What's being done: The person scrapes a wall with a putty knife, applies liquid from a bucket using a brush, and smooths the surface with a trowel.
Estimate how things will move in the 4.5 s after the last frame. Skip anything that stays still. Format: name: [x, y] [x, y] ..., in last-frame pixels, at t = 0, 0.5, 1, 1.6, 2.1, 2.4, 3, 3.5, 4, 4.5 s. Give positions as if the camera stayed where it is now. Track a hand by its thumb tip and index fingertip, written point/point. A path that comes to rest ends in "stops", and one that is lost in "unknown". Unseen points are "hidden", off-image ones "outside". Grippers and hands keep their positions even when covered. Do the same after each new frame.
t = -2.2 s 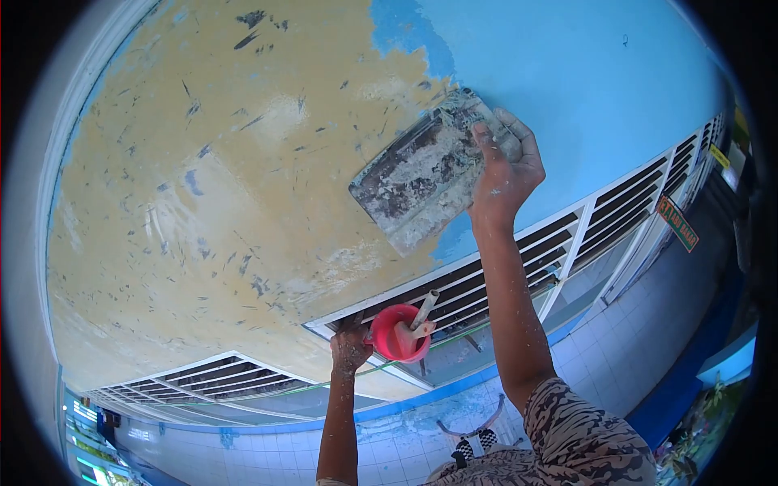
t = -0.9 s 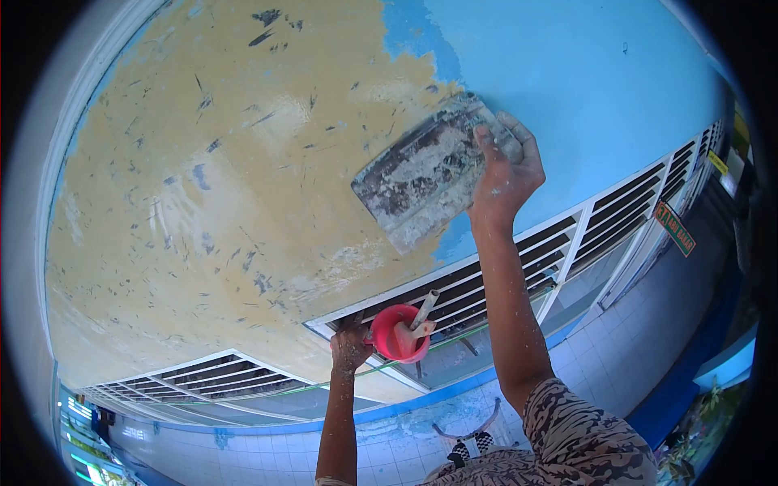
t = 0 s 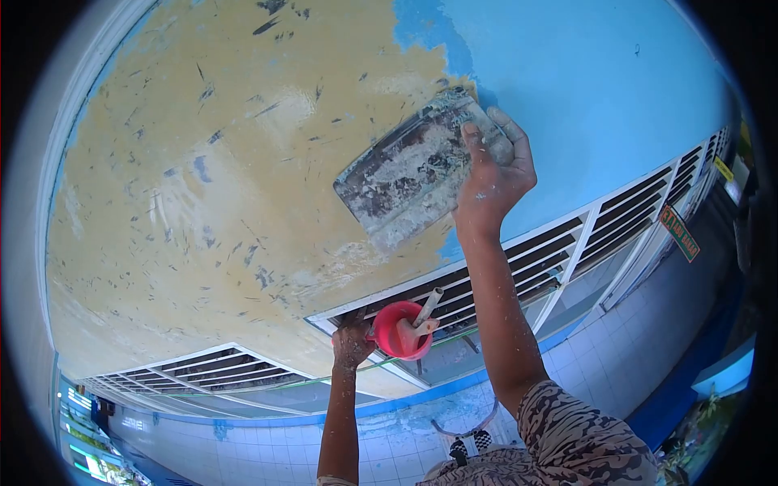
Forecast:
rectangular metal trowel: [417, 169] [450, 214] [450, 196] [449, 185] [451, 195] [448, 194] [447, 195] [447, 206] [447, 216] [445, 204]
right hand: [472, 127]/[490, 116] [494, 170]/[510, 159] [500, 168]/[515, 160] [502, 158]/[517, 149] [502, 161]/[515, 152] [500, 160]/[513, 150] [499, 158]/[515, 146] unknown

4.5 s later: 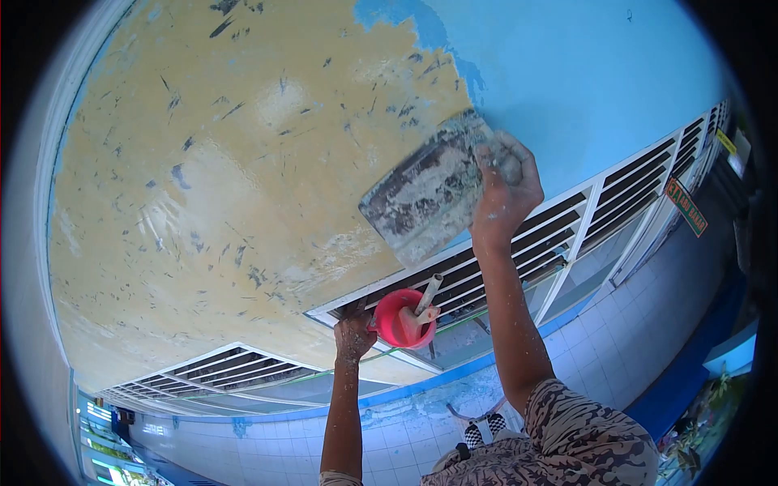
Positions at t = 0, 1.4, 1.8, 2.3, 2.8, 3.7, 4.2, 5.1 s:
rectangular metal trowel: [432, 187] [394, 187] [376, 161] [360, 96] [551, 400] [525, 356] [468, 269] [446, 253]
right hand: [481, 147]/[497, 134] [455, 125]/[472, 113] [446, 91]/[463, 77] [423, 28]/[431, 13] [558, 362]/[568, 344] [544, 335]/[542, 327] [495, 245]/[525, 229] [470, 236]/[481, 231]

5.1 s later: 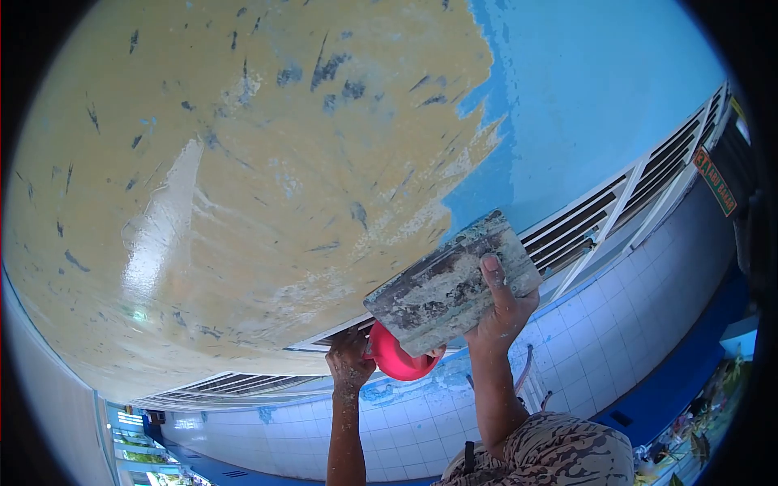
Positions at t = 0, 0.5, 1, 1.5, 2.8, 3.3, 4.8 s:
rectangular metal trowel: [452, 284] [462, 227] [455, 288] [465, 233] [472, 202] [470, 268] [476, 200]
right hand: [487, 260]/[502, 246] [527, 194]/[532, 173] [490, 272]/[504, 256] [518, 200]/[531, 182] [510, 191]/[533, 167] [501, 253]/[503, 242] [556, 179]/[547, 166]

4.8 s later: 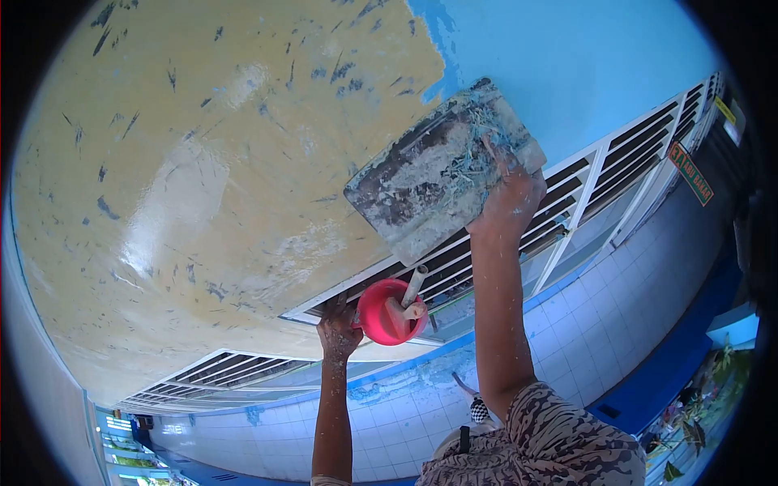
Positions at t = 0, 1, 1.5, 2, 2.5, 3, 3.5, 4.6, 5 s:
rectangular metal trowel: [442, 170] [417, 61] [451, 213] [421, 105] [474, 195] [445, 185] [441, 186] [527, 295] [554, 335]
right hand: [503, 150]/[500, 144] [515, 46]/[510, 40] [487, 190]/[499, 180] [486, 64]/[484, 59] [522, 144]/[528, 131] [486, 149]/[502, 141] [484, 147]/[501, 132] [548, 260]/[547, 252] [560, 305]/[562, 297]

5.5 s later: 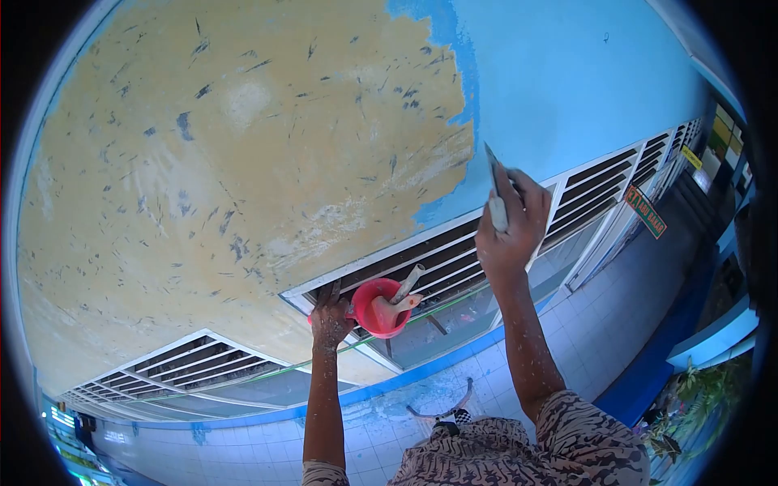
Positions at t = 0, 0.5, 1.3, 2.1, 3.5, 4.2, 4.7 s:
rectangular metal trowel: [498, 188] [473, 152] [487, 121] [487, 108] [492, 310] [440, 263] [429, 260]
right hand: [491, 203]/[499, 168] [445, 166]/[455, 125] [458, 135]/[473, 96] [460, 121]/[465, 84] [515, 300]/[509, 294] [455, 251]/[464, 247] [434, 256]/[456, 256]

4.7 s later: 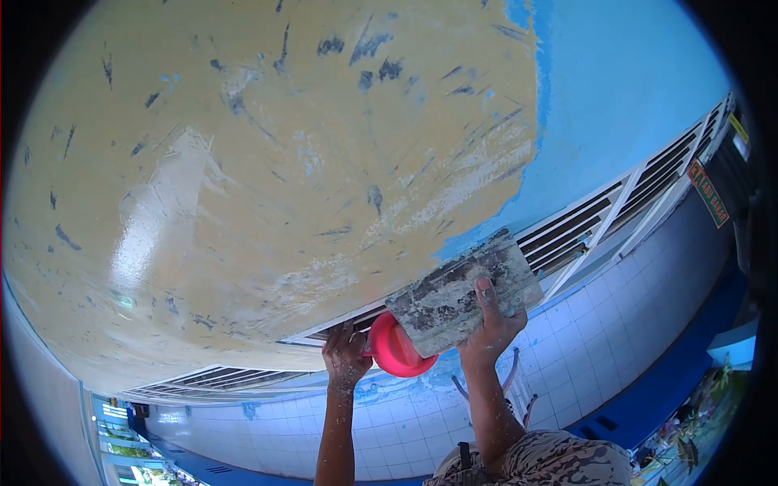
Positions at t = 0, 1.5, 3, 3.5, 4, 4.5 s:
rectangular metal trowel: [463, 293] [508, 254] [476, 238] [477, 230] [494, 238] [483, 257]
right hand: [469, 290]/[500, 283] [517, 246]/[540, 234] [482, 238]/[463, 220] [485, 238]/[469, 223] [502, 245]/[488, 230] [488, 257]/[477, 240]

